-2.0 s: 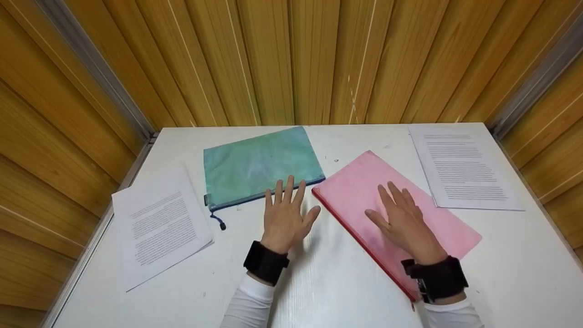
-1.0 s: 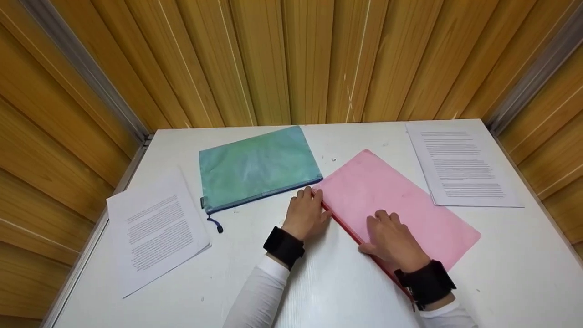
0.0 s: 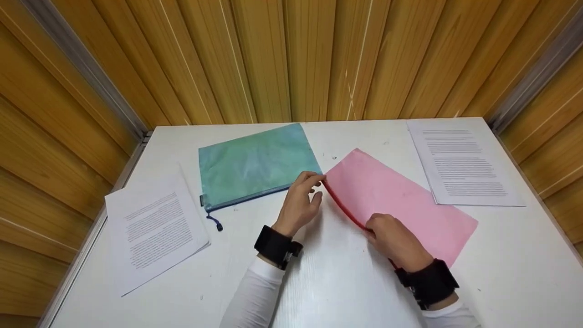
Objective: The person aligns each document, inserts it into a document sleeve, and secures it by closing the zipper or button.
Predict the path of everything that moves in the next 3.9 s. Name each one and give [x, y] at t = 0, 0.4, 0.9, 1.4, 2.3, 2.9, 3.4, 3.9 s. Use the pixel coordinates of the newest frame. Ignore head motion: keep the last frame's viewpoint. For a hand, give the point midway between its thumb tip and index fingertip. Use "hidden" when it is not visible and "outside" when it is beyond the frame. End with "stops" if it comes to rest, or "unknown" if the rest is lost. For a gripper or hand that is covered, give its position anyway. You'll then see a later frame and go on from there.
pink mesh pouch with red zipper: [394, 210] [385, 211] [378, 215] [371, 220] [377, 206] [382, 189] [380, 185] [369, 201]
left hand: [328, 186] [336, 185] [365, 215] [367, 217] [378, 220] [352, 220] [344, 202] [345, 200]
right hand: [371, 238] [365, 227] [363, 214] [366, 205] [384, 185] [404, 177] [411, 175] [381, 196]

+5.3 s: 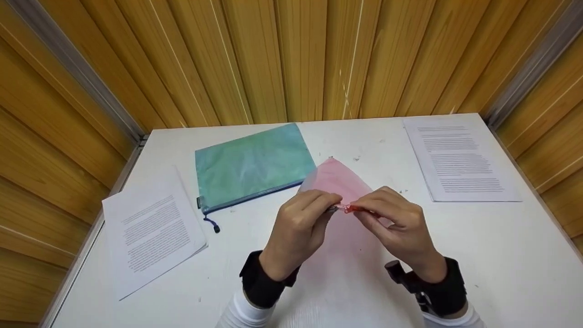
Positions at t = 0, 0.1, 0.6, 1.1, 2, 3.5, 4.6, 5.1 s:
left hand: [346, 207] [349, 209] [359, 218] [360, 220] [354, 220] [339, 212] [330, 205] [324, 202]
right hand: [357, 213] [357, 213] [360, 220] [368, 219] [366, 226] [369, 220] [370, 216] [370, 212]

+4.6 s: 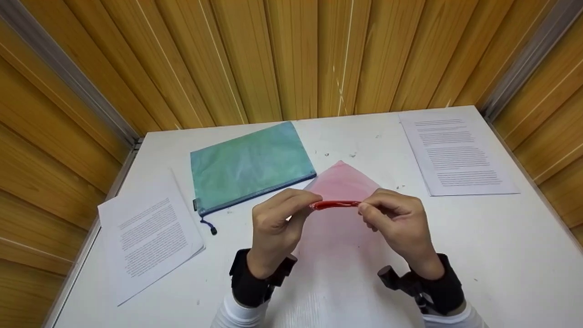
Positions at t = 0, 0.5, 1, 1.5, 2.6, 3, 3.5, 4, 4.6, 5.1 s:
pink mesh pouch with red zipper: [340, 208] [338, 206] [338, 205] [336, 202] [334, 198] [333, 196] [332, 195] [330, 192] stops
left hand: [324, 204] [318, 201] [317, 200] [310, 197] [303, 192] [297, 191] [296, 190] [289, 188] [287, 186] [280, 184]
right hand: [366, 213] [366, 210] [368, 208] [370, 207] [371, 202] [376, 199] [377, 199] [379, 195] [380, 194] [384, 192]

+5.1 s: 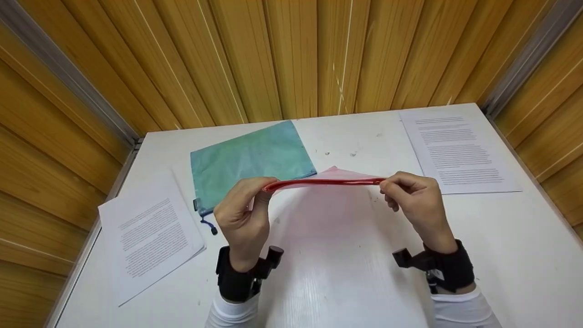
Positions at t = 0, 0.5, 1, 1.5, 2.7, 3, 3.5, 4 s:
left hand: [280, 184] [271, 182] [269, 181] [264, 182] [260, 181] [258, 180] [254, 180] [253, 180]
right hand: [385, 191] [389, 188] [390, 187] [395, 185] [401, 182] [402, 181] [407, 180] [409, 179]

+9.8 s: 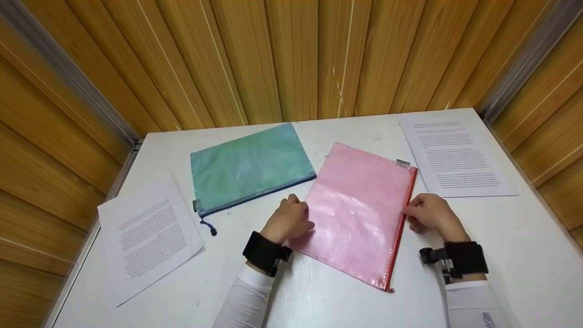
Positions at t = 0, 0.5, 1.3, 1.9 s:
left hand: [312, 226] [324, 219] [430, 214] [444, 208]
right hand: [411, 216] [422, 207] [461, 193] [468, 192]

